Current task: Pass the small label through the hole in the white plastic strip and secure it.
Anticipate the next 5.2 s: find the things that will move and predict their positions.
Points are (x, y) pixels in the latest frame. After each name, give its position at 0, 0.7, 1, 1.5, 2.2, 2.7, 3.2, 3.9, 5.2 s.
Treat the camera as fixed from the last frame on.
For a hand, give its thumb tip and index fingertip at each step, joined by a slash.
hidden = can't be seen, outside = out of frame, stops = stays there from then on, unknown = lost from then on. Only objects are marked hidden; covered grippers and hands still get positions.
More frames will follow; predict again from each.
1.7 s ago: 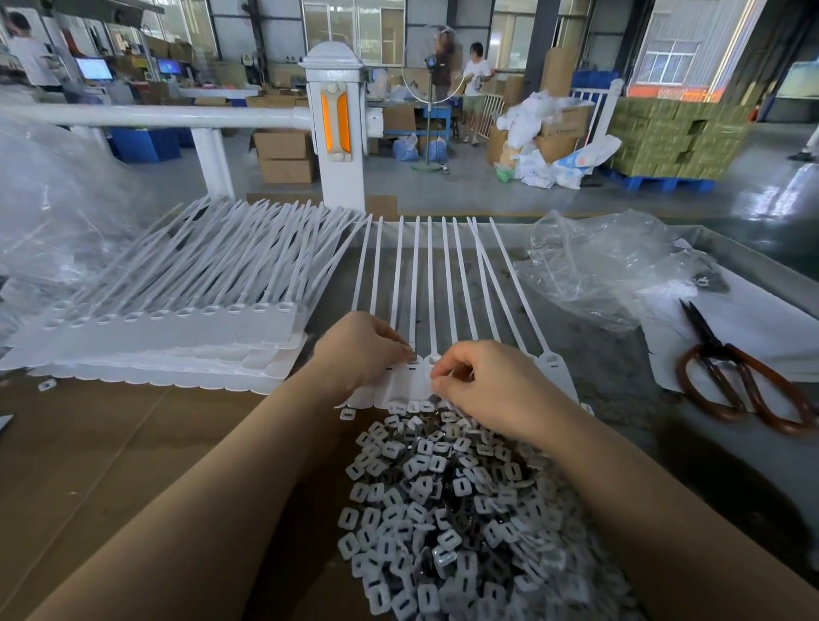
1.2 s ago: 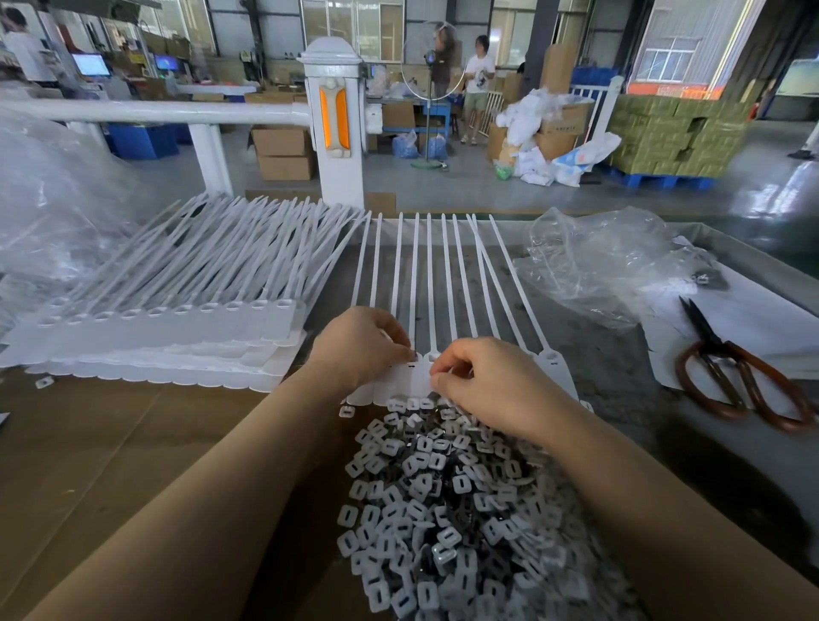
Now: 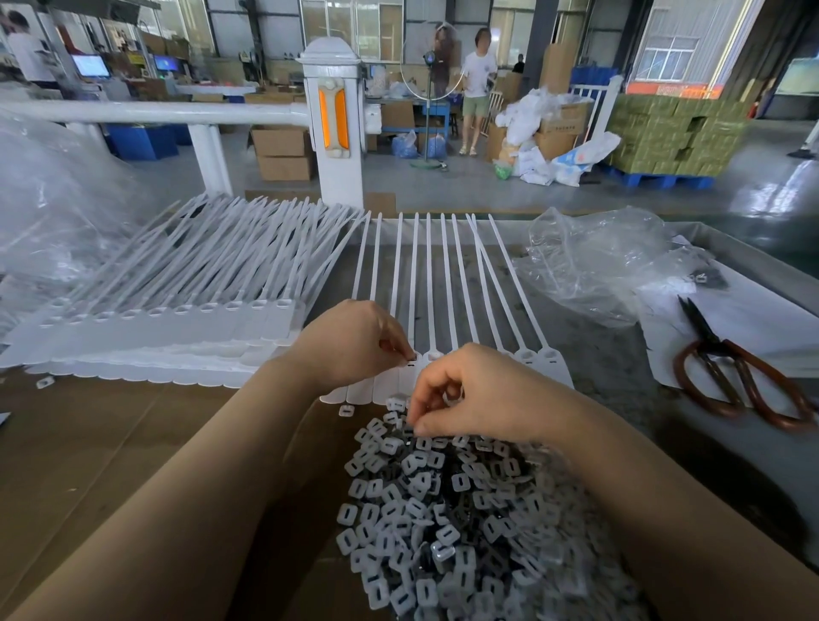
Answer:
small white slotted plastic label: hidden (410, 382) (433, 345) (412, 335) hidden hidden hidden hidden hidden
left hand: (408, 356)/(419, 357) (411, 341)/(417, 344) (431, 344)/(432, 343) (405, 336)/(409, 335) (406, 341)/(413, 343) (406, 345)/(418, 355) (413, 344)/(420, 352) (406, 369)/(423, 350) (438, 356)/(436, 348)
right hand: (409, 430)/(407, 423) (405, 383)/(409, 382) (438, 337)/(434, 338) (437, 358)/(432, 362) (428, 374)/(430, 377) (428, 373)/(429, 377) (421, 397)/(424, 398) (421, 386)/(419, 388) (444, 343)/(434, 324)

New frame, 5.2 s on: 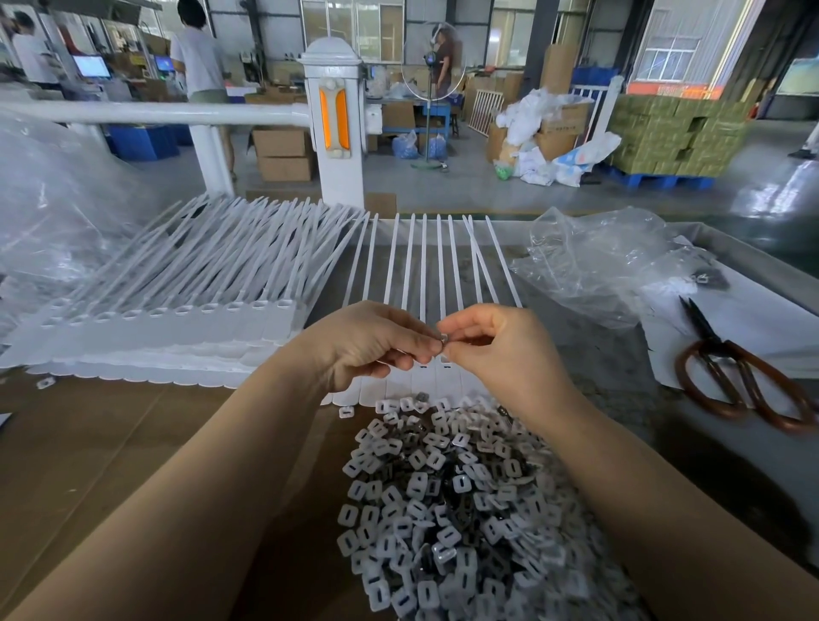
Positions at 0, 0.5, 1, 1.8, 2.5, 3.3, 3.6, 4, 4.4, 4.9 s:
small metal locking clip: (443, 339) (439, 335) (439, 335) (426, 359) hidden hidden hidden hidden hidden hidden
small white slotted plastic label: hidden hidden hidden hidden hidden hidden hidden hidden (427, 441) (427, 377)
left hand: (440, 356)/(437, 349) (436, 339)/(432, 338) (435, 334)/(432, 342) (426, 350)/(419, 356) (424, 343)/(417, 350) (430, 338)/(426, 342) (428, 346)/(431, 348) (423, 345)/(428, 348) (423, 344)/(430, 350) (429, 343)/(438, 347)
right hand: (445, 344)/(436, 325) (452, 334)/(442, 342) (449, 333)/(439, 339) (449, 373)/(423, 364) (444, 372)/(424, 362) (439, 374)/(424, 362) (443, 375)/(424, 365) (420, 438)/(415, 431) (422, 441)/(420, 435) (429, 377)/(430, 377)

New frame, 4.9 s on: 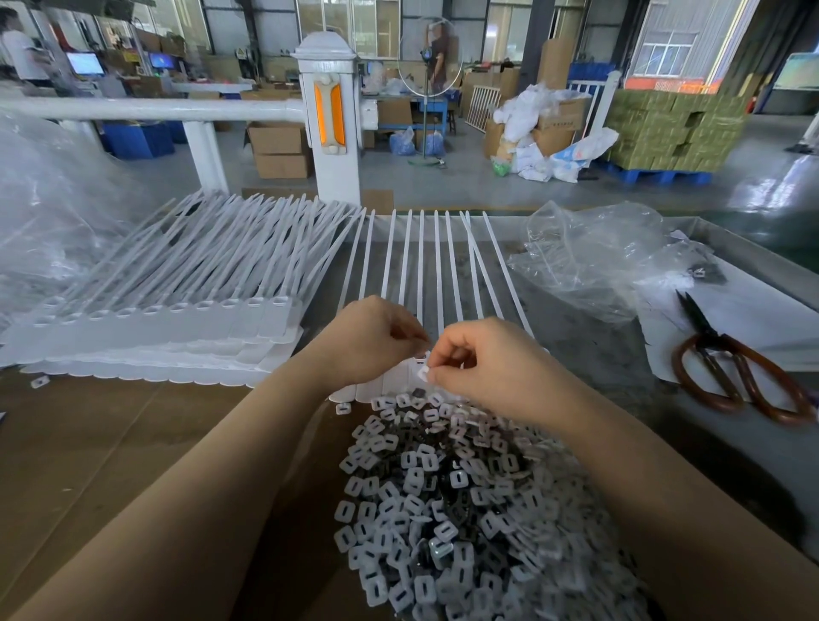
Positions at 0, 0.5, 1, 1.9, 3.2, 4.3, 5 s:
small white slotted plastic label: (424, 374) (433, 345) (441, 338) (424, 352) hidden hidden hidden
right hand: (426, 373)/(426, 374) (441, 340)/(437, 338) (449, 332)/(443, 336) (450, 365)/(440, 358) stops

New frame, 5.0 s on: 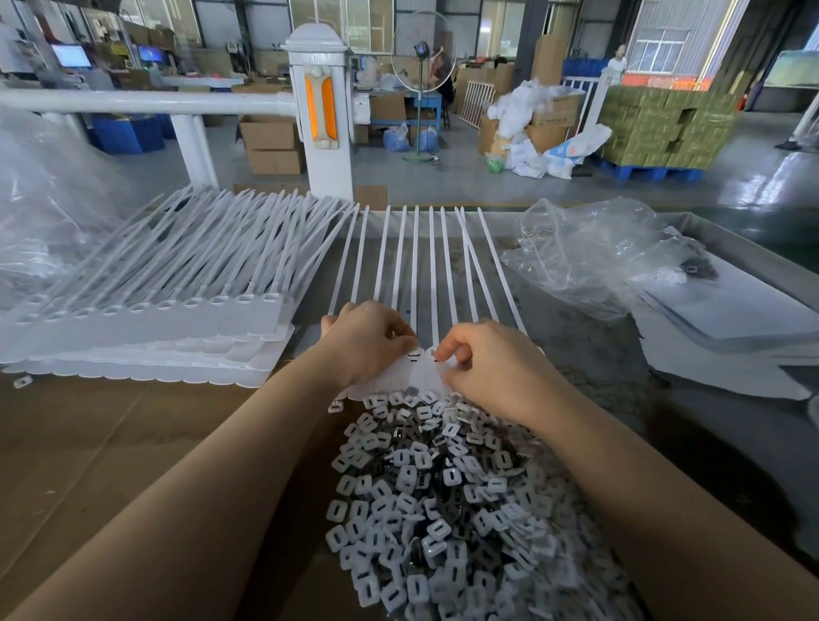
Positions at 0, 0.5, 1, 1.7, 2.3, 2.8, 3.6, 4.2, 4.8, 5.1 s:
small white slotted plastic label: hidden hidden hidden hidden hidden (417, 352) (409, 338) (431, 337) stops
left hand: (416, 331)/(414, 339) (411, 327)/(414, 341) (417, 331)/(418, 342) (418, 330)/(413, 344) (417, 331)/(415, 349) (412, 336)/(423, 344) (411, 323)/(411, 337) (438, 324)/(435, 337) (433, 332)/(433, 326) (424, 339)/(422, 313)
right hand: (446, 365)/(432, 351) (445, 363)/(433, 352) (435, 360)/(432, 350) (446, 366)/(432, 352) (447, 364)/(431, 352) (446, 365)/(432, 352) (445, 363)/(433, 354) (436, 329)/(437, 326) (438, 328)/(437, 323) (443, 329)/(438, 324)

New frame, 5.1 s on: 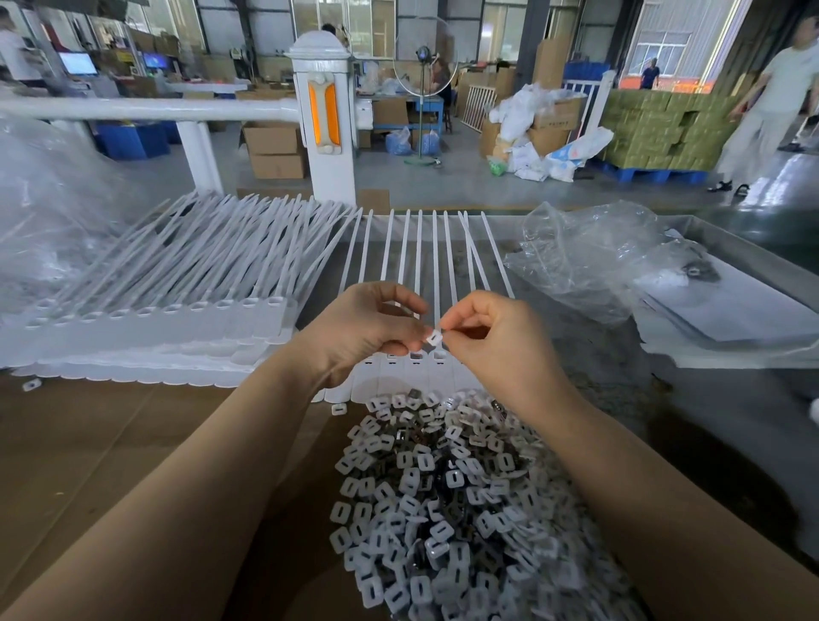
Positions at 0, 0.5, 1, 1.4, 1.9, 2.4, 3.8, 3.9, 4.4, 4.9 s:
small white slotted plastic label: (435, 338) (440, 322) hidden hidden hidden hidden hidden hidden hidden hidden
left hand: (426, 342)/(425, 316) (432, 323)/(430, 310) (420, 338)/(431, 335) (414, 339)/(428, 342) (410, 346)/(428, 350) (414, 357)/(429, 360) (415, 345)/(425, 341) (418, 344)/(426, 343) (427, 342)/(427, 348) (432, 351)/(425, 356)
right hand: (445, 332)/(440, 327) (442, 320)/(441, 323) (437, 363)/(432, 350) (433, 368)/(432, 352) (432, 366)/(431, 350) (421, 369)/(410, 369) (436, 344)/(428, 356) (441, 338)/(432, 348) (443, 333)/(435, 342) (446, 359)/(445, 362)

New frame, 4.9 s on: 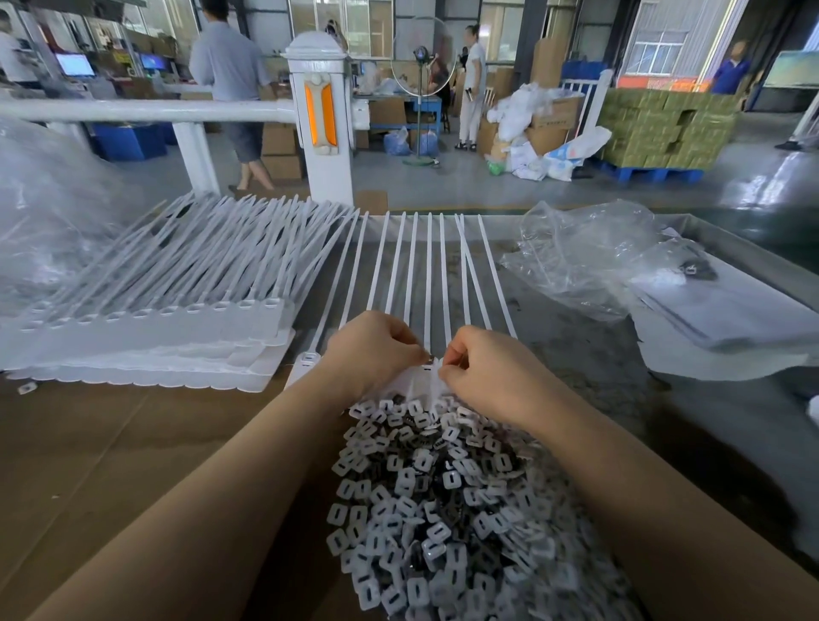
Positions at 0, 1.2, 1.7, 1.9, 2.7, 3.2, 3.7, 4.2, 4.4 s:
small white slotted plastic label: hidden (409, 408) (424, 333) (426, 333) hidden hidden hidden hidden hidden
left hand: (429, 352)/(422, 357) (422, 359)/(428, 357) (432, 331)/(438, 343) (429, 335)/(437, 336) (422, 338)/(423, 345) (427, 345)/(430, 348) (430, 356)/(417, 348) (416, 349)/(415, 349) (420, 352)/(409, 353)
right hand: (443, 361)/(442, 364) (403, 408)/(401, 400) (427, 331)/(430, 330) (432, 332)/(431, 329) (440, 357)/(437, 359) (437, 357)/(437, 358) (436, 355)/(435, 357) (395, 424)/(393, 417) (394, 445)/(385, 433)

